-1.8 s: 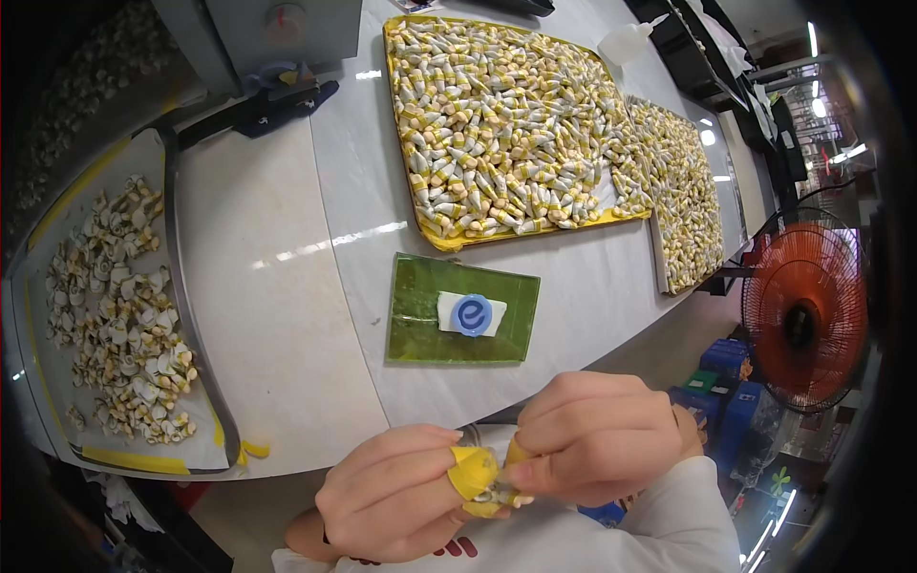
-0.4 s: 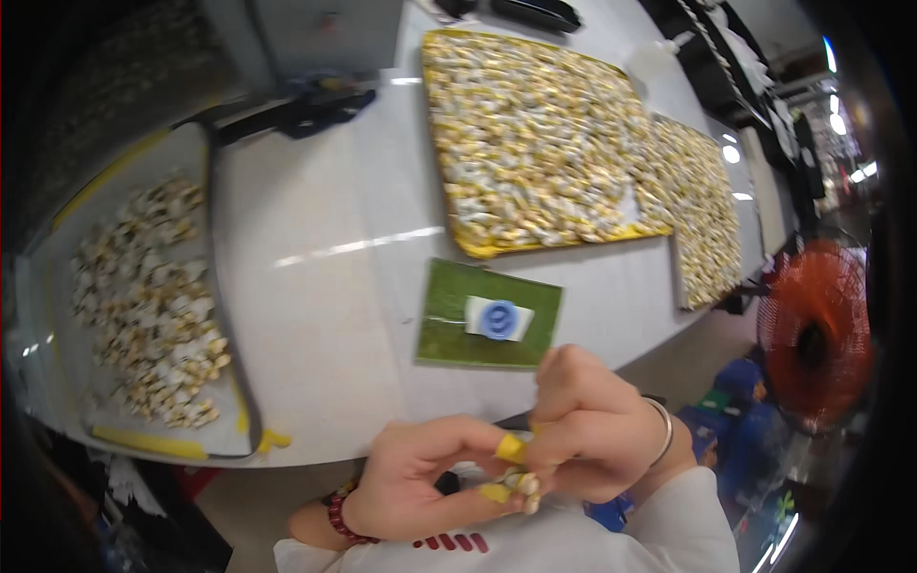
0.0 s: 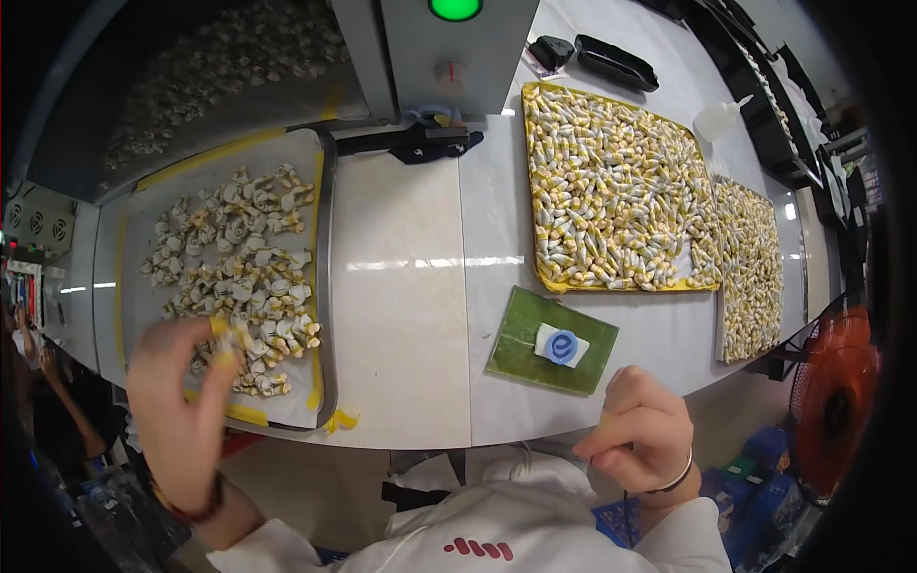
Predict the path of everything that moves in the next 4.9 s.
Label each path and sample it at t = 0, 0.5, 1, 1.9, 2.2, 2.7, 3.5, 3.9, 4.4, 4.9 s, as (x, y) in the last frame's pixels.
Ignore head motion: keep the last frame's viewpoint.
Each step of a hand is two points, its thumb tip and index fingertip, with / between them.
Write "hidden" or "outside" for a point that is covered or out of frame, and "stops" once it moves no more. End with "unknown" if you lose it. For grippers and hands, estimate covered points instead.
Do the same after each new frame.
small white and yellow figurine body: hidden hidden hidden (521, 469) (514, 470) (511, 455) (545, 473) (554, 481) (565, 467) (514, 469)
tiny white and yellow figurine arm: hidden hidden hidden (595, 362) (577, 349) hidden hidden hidden (578, 476) (533, 483)
left hand: (226, 365)/(205, 328) (240, 84)/(237, 64) (156, 207)/(177, 160) (506, 487)/(541, 465) (496, 490)/(535, 468) (487, 479)/(532, 434) (516, 445)/(564, 465) (536, 459)/(563, 477) (565, 493)/(576, 445) (532, 497)/(531, 451)
right hand: (575, 470)/(574, 451) (648, 426)/(656, 420) (699, 270)/(704, 258) (612, 370)/(608, 349) (601, 367)/(597, 348) (588, 373)/(577, 360) (575, 460)/(568, 449) (587, 470)/(574, 455) (588, 472)/(591, 467) (795, 271)/(798, 253)

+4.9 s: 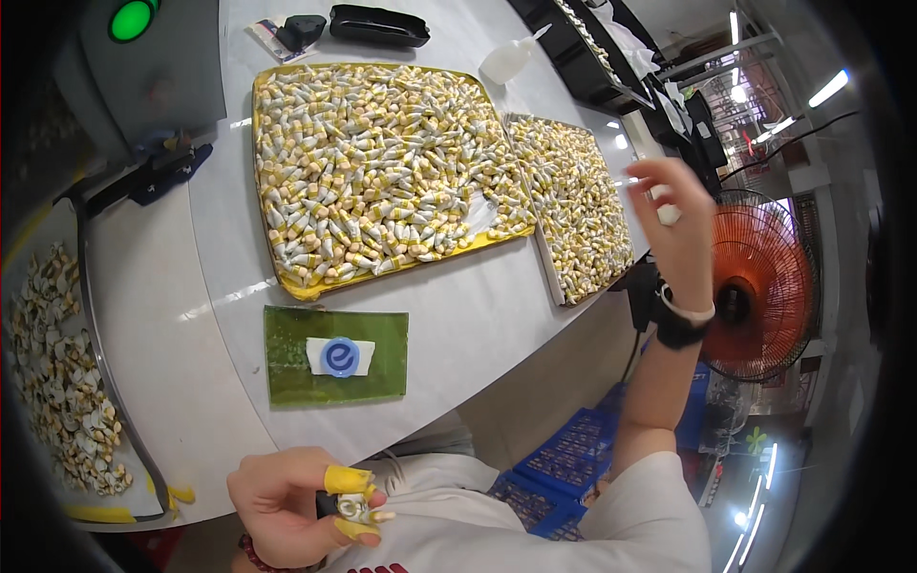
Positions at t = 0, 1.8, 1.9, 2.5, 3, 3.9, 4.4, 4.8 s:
small white and yellow figurine body: (352, 507) (363, 527) (364, 527) (396, 522) (404, 524) (392, 530) hidden hidden
tiny white and yellow figurine arm: (381, 516) (393, 526) (394, 526) (420, 523) (428, 526) hidden hidden hidden
tiny white and yellow figurine arm: hidden (390, 458) (391, 479) (396, 505) (405, 507) hidden hidden hidden
left hand: (388, 530)/(363, 483) (375, 516)/(345, 498) (372, 514)/(347, 499) (400, 520)/(380, 504) (404, 531)/(386, 511) (405, 544)/(373, 505) unknown
right hand: (640, 195)/(640, 176) (405, 448)/(393, 442) (411, 469)/(403, 466) (408, 501)/(417, 498) (421, 500)/(432, 489) (417, 535)/(403, 516) (449, 460)/(451, 443) (547, 286)/(558, 277)

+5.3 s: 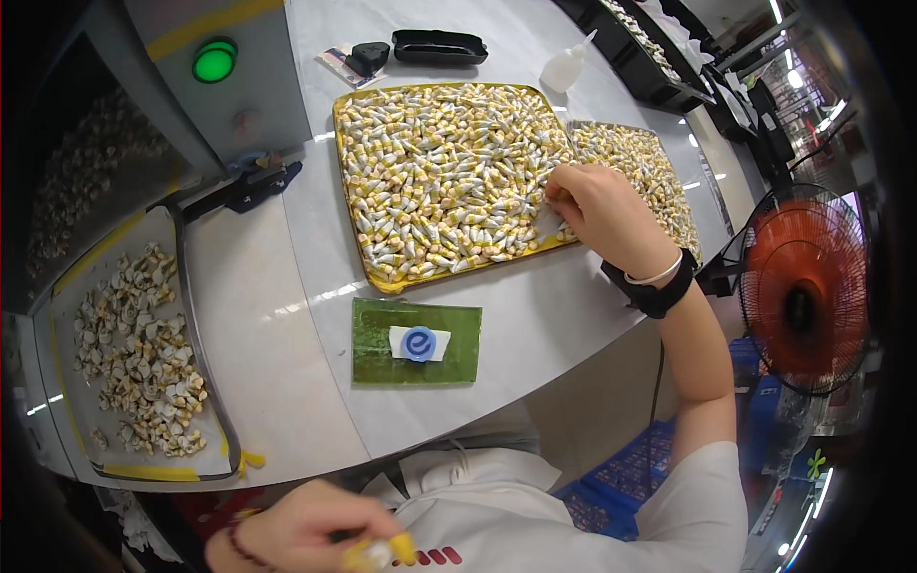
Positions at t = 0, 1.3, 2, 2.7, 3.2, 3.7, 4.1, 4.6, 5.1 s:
small white and yellow figurine body: (377, 553) (367, 460) (366, 456) (405, 464) (422, 473) (436, 470) (379, 470) (387, 464) (381, 473)
tiny white and yellow figurine arm: hidden (444, 359) (432, 354) hidden hidden hidden hidden hidden (396, 487)
left hand: (383, 569)/(402, 545) (371, 476)/(368, 430) (334, 467)/(391, 429) (376, 445)/(404, 460) (403, 444)/(425, 468) (413, 446)/(440, 462) (358, 480)/(392, 449) (370, 474)/(394, 445) (368, 496)/(389, 447)
right hand: (561, 198)/(560, 195) (472, 361)/(455, 355) (472, 366)/(445, 345) (438, 450)/(413, 436) (441, 449)/(422, 439) (454, 459)/(437, 439) (676, 186)/(678, 171) (643, 220)/(640, 208) (648, 215)/(640, 215)

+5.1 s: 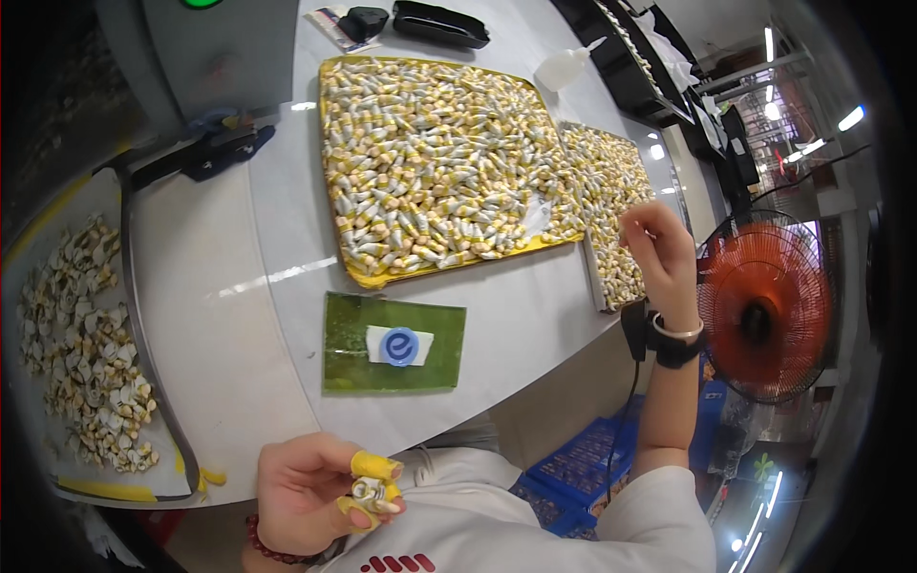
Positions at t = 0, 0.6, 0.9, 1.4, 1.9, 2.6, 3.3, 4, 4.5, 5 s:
small white and yellow figurine body: (368, 493) (346, 504) (348, 504) (396, 516) (419, 515) (410, 510) (412, 509) hidden hidden hidden
tiny white and yellow figurine arm: (387, 507) (369, 520) (371, 519) (429, 520) (442, 519) (434, 514) hidden hidden hidden hidden
tiny white and yellow figurine arm: hidden (410, 346) (411, 393) (417, 497) (423, 498) (423, 492) hidden hidden hidden hidden
left hand: (360, 521)/(372, 461) (346, 538)/(360, 474) (346, 534)/(347, 481) (437, 535)/(385, 496) (434, 523)/(397, 505) (426, 495)/(413, 453) (418, 529)/(397, 485) (111, 102)/(110, 81) unknown
right hand: (632, 226)/(625, 225) (442, 350)/(428, 339) (429, 357)/(411, 354) (436, 482)/(439, 474) (435, 491)/(445, 480) (437, 486)/(437, 479) (432, 514)/(422, 499) (518, 353)/(523, 342) (570, 206)/(578, 197) (540, 200)/(548, 197)

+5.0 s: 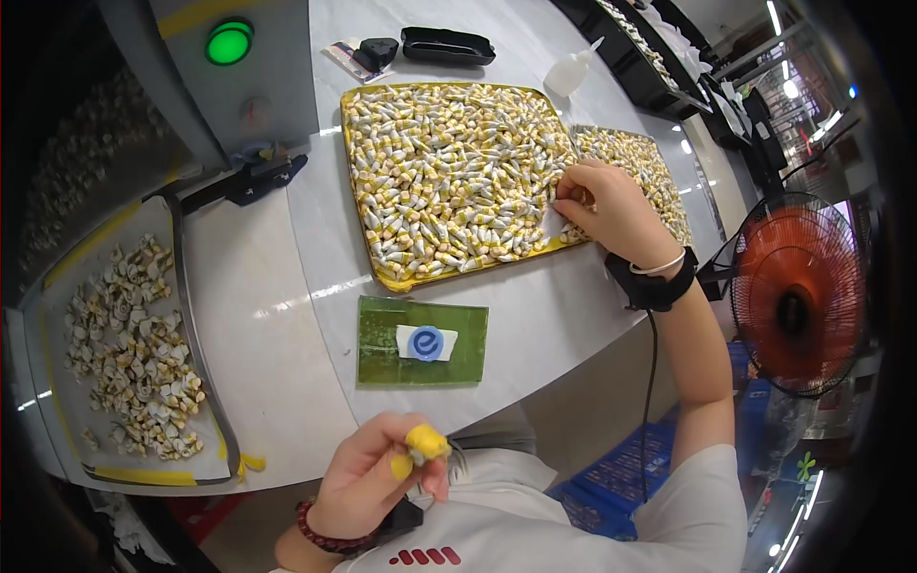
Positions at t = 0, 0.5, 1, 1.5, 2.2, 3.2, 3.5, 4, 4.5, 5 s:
small white and yellow figurine body: (418, 457) (378, 434) (373, 470) (382, 451) (406, 463) hidden hidden hidden hidden hidden
tiny white and yellow figurine arm: hidden hidden (465, 348) (449, 346) (436, 362) (704, 405) (715, 413) (690, 411) (673, 440) (657, 438)
left hand: (392, 455)/(429, 441) (346, 427)/(400, 414) (337, 467)/(416, 470) (346, 449)/(414, 446) (390, 466)/(405, 440) (521, 414)/(510, 400) (501, 428)/(505, 404) (289, 511)/(288, 446) (90, 158)/(89, 134) (145, 115)/(143, 87)
right hand: (563, 206)/(571, 203) (569, 226)/(563, 220) (488, 356)/(476, 341) (473, 349)/(465, 338) (468, 363)/(449, 355) (704, 405)/(708, 391) (714, 415)/(719, 405) (689, 417)/(696, 410) (672, 446)/(675, 441) (658, 443)/(658, 438)

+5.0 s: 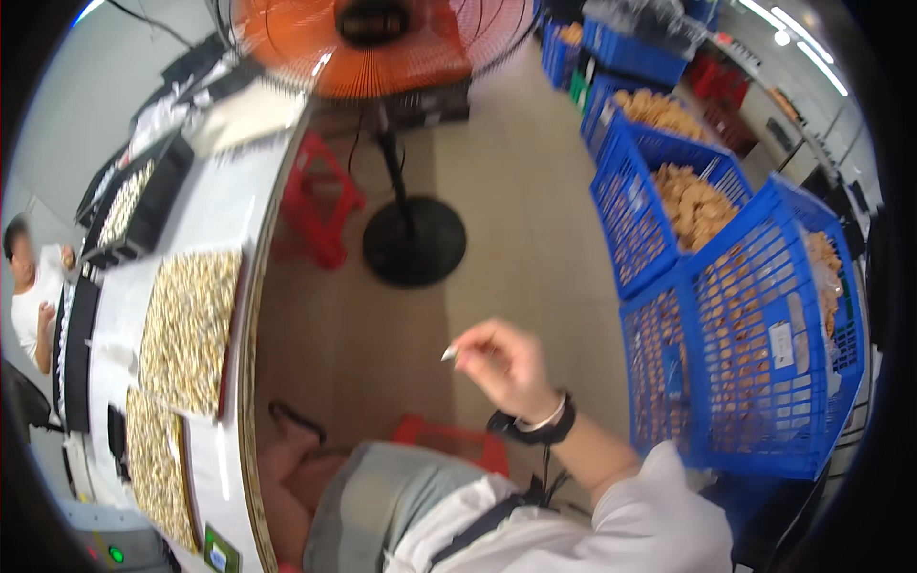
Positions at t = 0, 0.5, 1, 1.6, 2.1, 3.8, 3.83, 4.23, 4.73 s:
small white and yellow figurine body: hidden hidden hidden outside outside outside outside outside (293, 571)
tiny white and yellow figurine arm: (451, 352) (343, 382) (237, 426) (237, 554) outside hidden hidden hidden hidden
right hand: (461, 351)/(456, 346) (350, 381)/(346, 374) (244, 423)/(237, 418) (236, 551)/(227, 545) outside outside outside (236, 566)/(226, 568) (245, 572)/outside

